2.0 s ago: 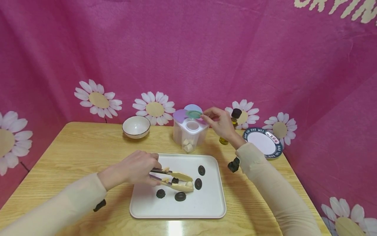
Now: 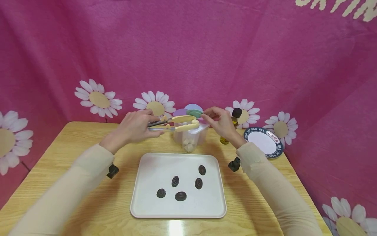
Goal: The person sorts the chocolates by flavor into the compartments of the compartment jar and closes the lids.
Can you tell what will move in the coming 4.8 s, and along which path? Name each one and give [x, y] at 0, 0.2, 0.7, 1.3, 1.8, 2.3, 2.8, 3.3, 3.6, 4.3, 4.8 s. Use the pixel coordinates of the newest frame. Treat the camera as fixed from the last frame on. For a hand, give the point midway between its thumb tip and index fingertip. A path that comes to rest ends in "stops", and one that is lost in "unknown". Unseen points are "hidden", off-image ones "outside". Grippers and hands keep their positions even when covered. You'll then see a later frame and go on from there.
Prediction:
metal tongs with yellow tips: [165, 125] [165, 125] [155, 130] [134, 143] [111, 156] [91, 160] [89, 166] stops
left hand: [165, 127] [165, 127] [156, 132] [135, 146] [115, 158] [94, 163] [93, 169] [93, 172] [93, 165] [127, 133] [166, 124]

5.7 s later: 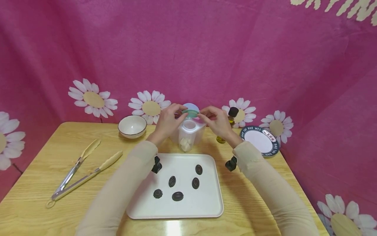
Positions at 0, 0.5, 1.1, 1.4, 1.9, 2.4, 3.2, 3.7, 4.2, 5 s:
left hand: [190, 113] [189, 116] [189, 125] [189, 128] [189, 130] [190, 130] [195, 128] [182, 128] [175, 125] [177, 127]
right hand: [201, 115] [201, 118] [198, 126] [196, 129] [195, 130] [197, 130] [201, 117] [201, 125] [195, 130] [192, 131]

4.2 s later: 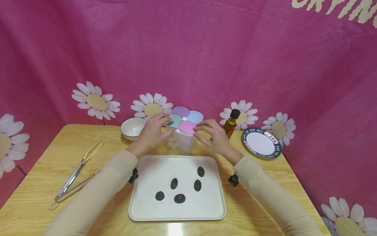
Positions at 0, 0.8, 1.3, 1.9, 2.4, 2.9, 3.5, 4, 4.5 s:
left hand: [177, 126] [179, 129] [184, 132] [184, 131] [184, 128] [184, 122] [183, 115] [178, 116] [146, 130]
right hand: [197, 132] [194, 132] [191, 132] [190, 131] [192, 128] [195, 122] [196, 116] stops

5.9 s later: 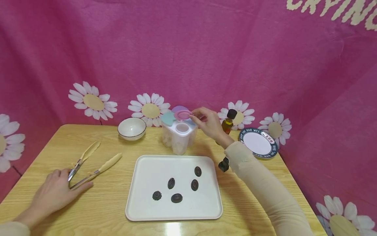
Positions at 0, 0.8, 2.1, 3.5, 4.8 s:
metal tongs with yellow tips: [84, 170] [82, 167] [113, 195] [122, 185] [149, 131]
round fluted dark chocolate: [157, 195] [157, 195] [157, 195] [161, 183] [183, 124]
left hand: [87, 175] [87, 171] [120, 195] [127, 186] [152, 133]

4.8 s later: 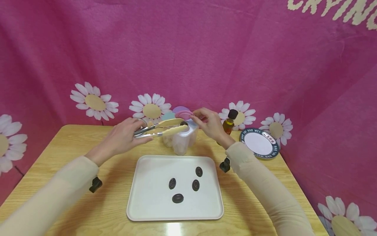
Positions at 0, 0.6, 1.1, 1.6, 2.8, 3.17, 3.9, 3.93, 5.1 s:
metal tongs with yellow tips: [151, 131] [146, 137] [136, 163] [138, 179] [142, 181] [140, 164] [145, 135] [145, 133] [146, 139]
oval dark chocolate: [172, 184] [172, 184] [172, 184] [172, 184] [173, 181] [172, 162] [178, 127] [178, 126] hidden
left hand: [153, 133] [147, 140] [138, 164] [141, 178] [144, 180] [141, 165] [146, 138] [146, 137] [146, 142]

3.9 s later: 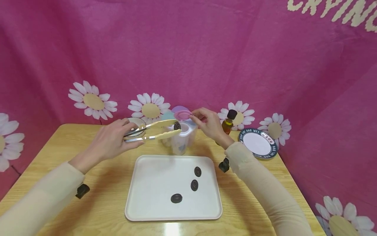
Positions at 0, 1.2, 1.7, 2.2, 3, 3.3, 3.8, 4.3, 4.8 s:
metal tongs with yellow tips: [144, 133] [145, 139] [138, 166] [139, 188] [142, 197] [142, 197] [141, 175] [140, 149] [146, 133]
oval dark chocolate: [176, 198] [176, 198] [176, 198] [176, 198] [177, 198] [177, 197] [177, 173] [175, 146] [179, 129]
left hand: [145, 137] [145, 141] [138, 167] [140, 188] [143, 197] [143, 196] [143, 176] [140, 151] [145, 135]

